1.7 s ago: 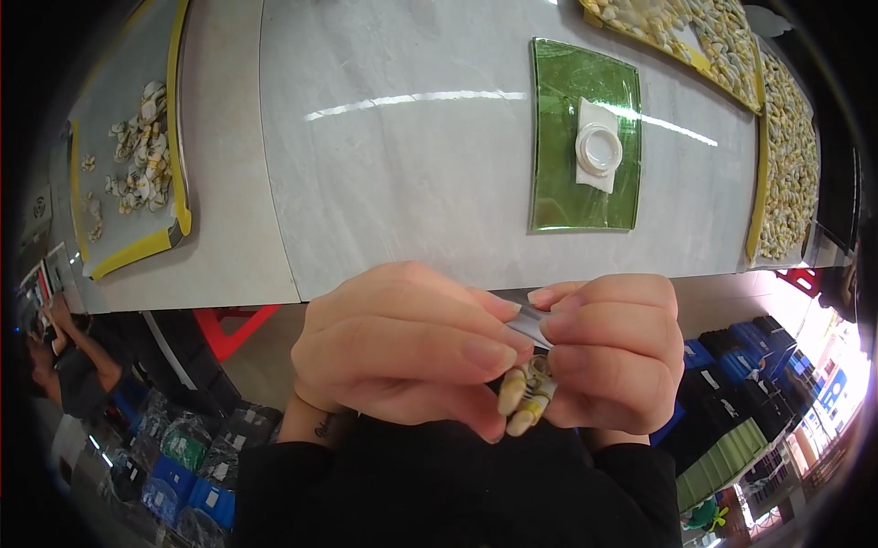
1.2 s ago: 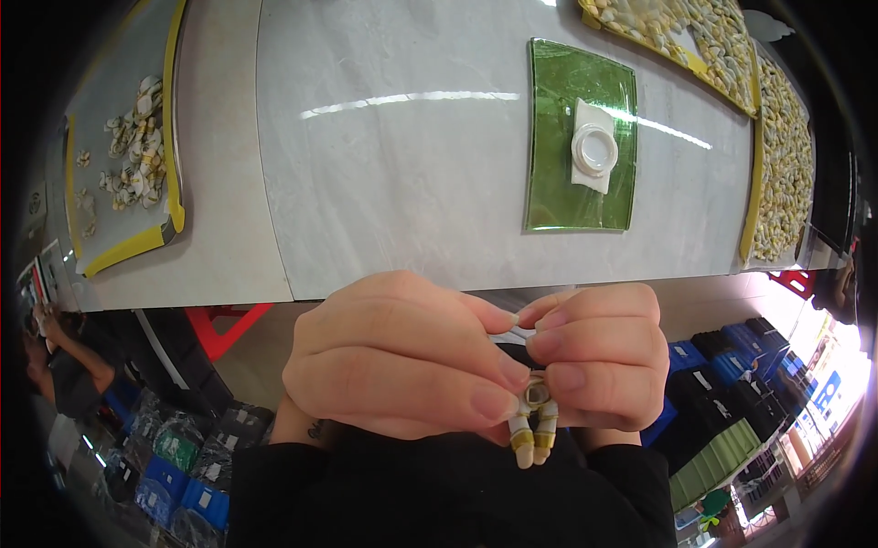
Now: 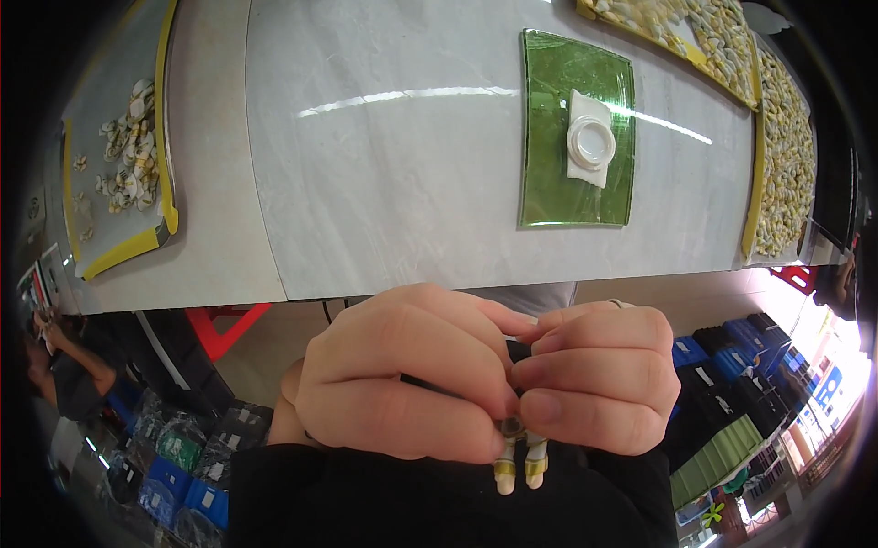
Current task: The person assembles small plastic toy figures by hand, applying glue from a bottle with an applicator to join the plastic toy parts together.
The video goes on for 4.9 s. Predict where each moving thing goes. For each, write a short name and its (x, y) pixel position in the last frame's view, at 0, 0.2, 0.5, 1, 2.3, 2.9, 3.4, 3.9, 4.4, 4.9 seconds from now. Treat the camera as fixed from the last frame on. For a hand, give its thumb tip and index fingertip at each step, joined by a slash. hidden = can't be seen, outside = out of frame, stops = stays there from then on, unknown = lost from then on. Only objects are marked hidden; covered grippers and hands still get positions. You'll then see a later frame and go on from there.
white and gold toy figure with arms: (519, 447) (525, 429) (527, 385) (526, 376) (512, 420) (517, 466) (524, 406) (516, 385) (508, 360) (498, 368)
left hand: (496, 432)/(485, 434) (513, 444)/(497, 416) (500, 445)/(491, 356) (498, 441)/(492, 338) (485, 482)/(486, 381) (467, 509)/(488, 425) (517, 481)/(501, 378) (523, 459)/(476, 367) (523, 421)/(483, 355) (500, 474)/(437, 346)
right hand: (513, 391)/(517, 392) (496, 396)/(522, 367) (488, 411)/(511, 341) (492, 413)/(517, 336) (492, 443)/(518, 376) (500, 475)/(519, 406) (527, 419)/(574, 359) (526, 538)/(565, 464) (506, 511)/(550, 453) (554, 486)/(596, 454)

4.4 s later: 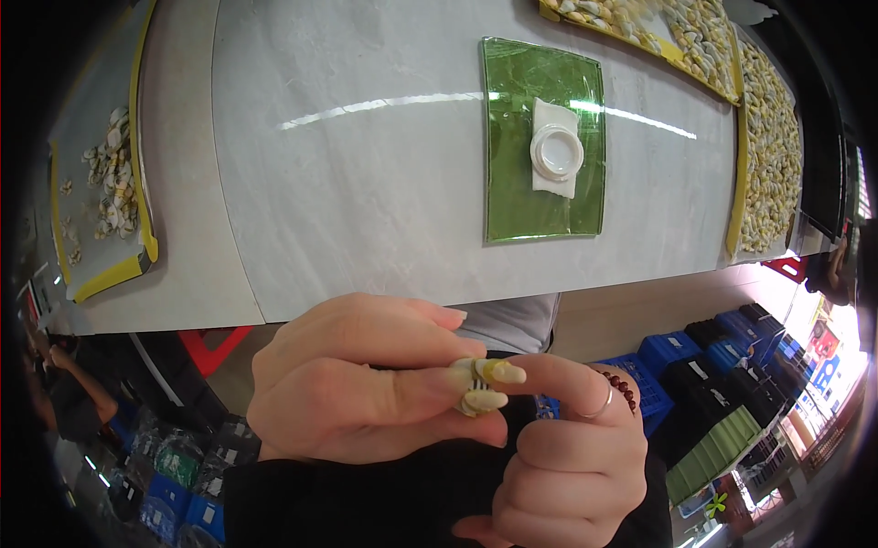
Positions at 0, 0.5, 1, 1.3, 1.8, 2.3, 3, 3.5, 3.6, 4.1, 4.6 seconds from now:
white and gold toy figure with arms: (480, 385) (465, 398) hidden hidden hidden hidden hidden hidden hidden hidden hidden
white and gold toy torso: hidden hidden hidden hidden hidden hidden hidden (55, 223) (331, 448) (445, 379) (402, 398)
white and gold toy arm: hidden hidden hidden hidden hidden hidden hidden hidden hidden (710, 193) (639, 190)
left hand: (498, 444)/(453, 382) (472, 500)/(401, 378) (98, 215)/(73, 216) (400, 500)/(402, 289) unknown
right hand: (479, 535)/(526, 477) (532, 507)/(578, 472) (735, 356)/(681, 384) (741, 417)/(667, 416) (698, 337)/(674, 333) (661, 262)/(663, 285) (668, 29)/(672, 28) (663, 22)/(663, 21) (663, 10)/(664, 11) (735, 192)/(712, 165) (646, 208)/(647, 177)

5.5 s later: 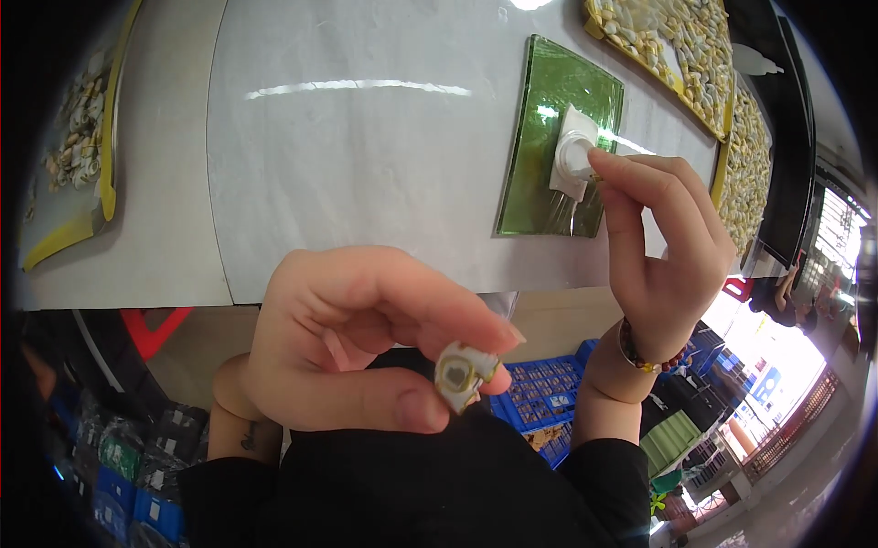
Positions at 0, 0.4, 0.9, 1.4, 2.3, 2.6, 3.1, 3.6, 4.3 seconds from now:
white and gold toy torso: (462, 374) (463, 371) (496, 346) (515, 361) (516, 355) (518, 353) (542, 396) (535, 422) (541, 365)
white and gold toy arm: (584, 171) (618, 189) (639, 267) (566, 373) (550, 376) (546, 373) (581, 426) (569, 438) (531, 378)
left hand: (454, 433)/(467, 320) (427, 429)/(478, 317) (462, 386)/(504, 308) (491, 377)/(505, 336) (502, 379)/(510, 335) (499, 383)/(511, 338) (523, 437)/(557, 354) (536, 430)/(569, 369) (535, 367)/(552, 343)
right hand: (614, 182)/(613, 165) (631, 189)/(633, 172) (647, 271)/(661, 245) (562, 381)/(610, 369) (522, 372)/(586, 366) (519, 373)/(578, 369) (566, 454)/(600, 393) (543, 456)/(596, 414) (731, 227)/(736, 223)

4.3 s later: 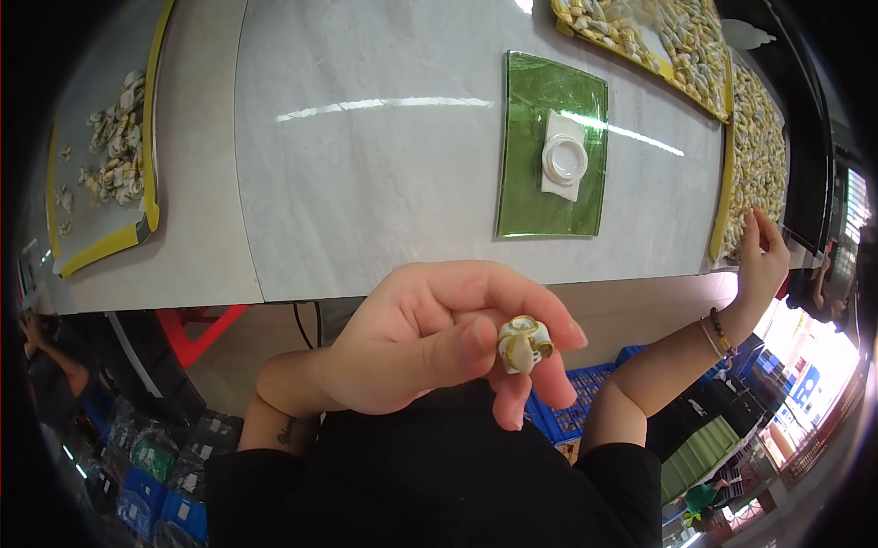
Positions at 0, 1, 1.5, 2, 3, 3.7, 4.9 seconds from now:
white and gold toy torso: (523, 342) (470, 345) (457, 326) (477, 362) (483, 393) (497, 427) (496, 389)
white and gold toy arm: (513, 355) (475, 383) (464, 367) (496, 404) (512, 420) (523, 446) (539, 404)
white and gold toy arm: hidden (589, 178) (585, 182) (533, 374) (525, 388) (535, 423) (536, 374)
left hand: (496, 333)/(545, 328) (431, 379)/(513, 324) (423, 371)/(490, 291) (458, 405)/(483, 321) (491, 417)/(511, 354) (490, 471)/(511, 390) (483, 455)/(496, 353)
right hand: (752, 214)/(757, 210) (617, 199)/(618, 178) (611, 204)/(616, 185) (505, 400)/(576, 366) (524, 411)/(563, 386) (519, 440)/(557, 419) (552, 430)/(560, 359)

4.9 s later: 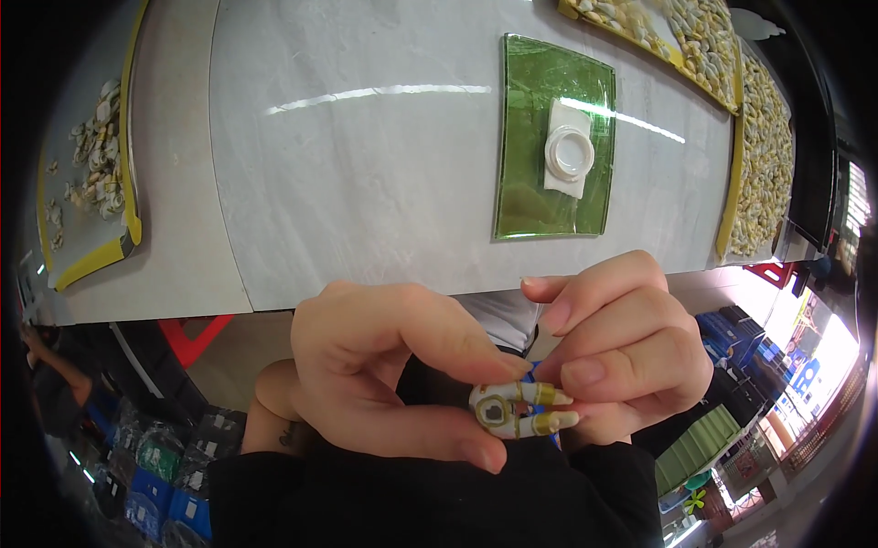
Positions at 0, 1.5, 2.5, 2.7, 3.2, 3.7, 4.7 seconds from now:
white and gold toy torso: (495, 408) (521, 372) (55, 237) hidden hidden hidden hidden
white and gold toy arm: (540, 425) (509, 412) hidden hidden hidden hidden hidden
white and gold toy arm: (538, 393) (487, 390) hidden hidden hidden hidden hidden
left hand: (481, 475)/(495, 371) (474, 370)/(559, 337) (71, 245)/(51, 214) unknown
right hand: (553, 451)/(564, 378) (492, 407)/(559, 353) (633, 262)/(701, 215) (697, 231)/(721, 197) (696, 239)/(709, 219) (718, 71)/(726, 63) (643, 205)/(648, 178)

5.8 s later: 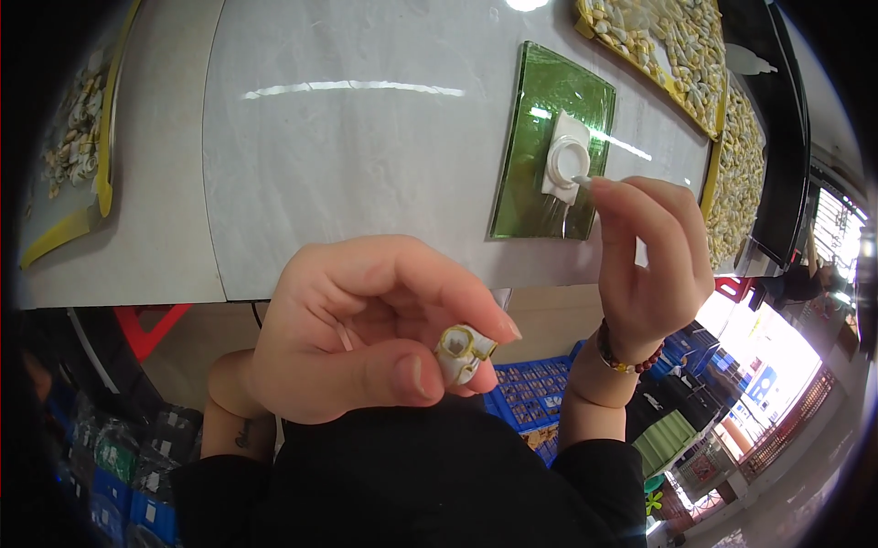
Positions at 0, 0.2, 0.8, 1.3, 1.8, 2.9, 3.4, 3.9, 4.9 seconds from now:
white and gold toy torso: (462, 353) (488, 368) (505, 364) (504, 363) (516, 379) (518, 333) stops
white and gold toy arm: (583, 182) (643, 274) (552, 379) (535, 379) (546, 399) (575, 176) (574, 175) (561, 345) (547, 346)
left hand: (429, 396)/(472, 322) (458, 397)/(495, 336) (480, 387)/(519, 331) (491, 404)/(513, 342) (502, 415)/(531, 353) (515, 338)/(522, 315) (518, 335)/(521, 311) (490, 335)/(519, 324) (496, 341)/(509, 328)
right hand: (610, 210)/(613, 189) (633, 276)/(654, 274) (535, 393)/(594, 377) (519, 376)/(578, 380) (515, 403)/(578, 405) (602, 185)/(606, 183) (603, 189)/(605, 188) (598, 374)/(619, 337) (547, 332)/(595, 346)

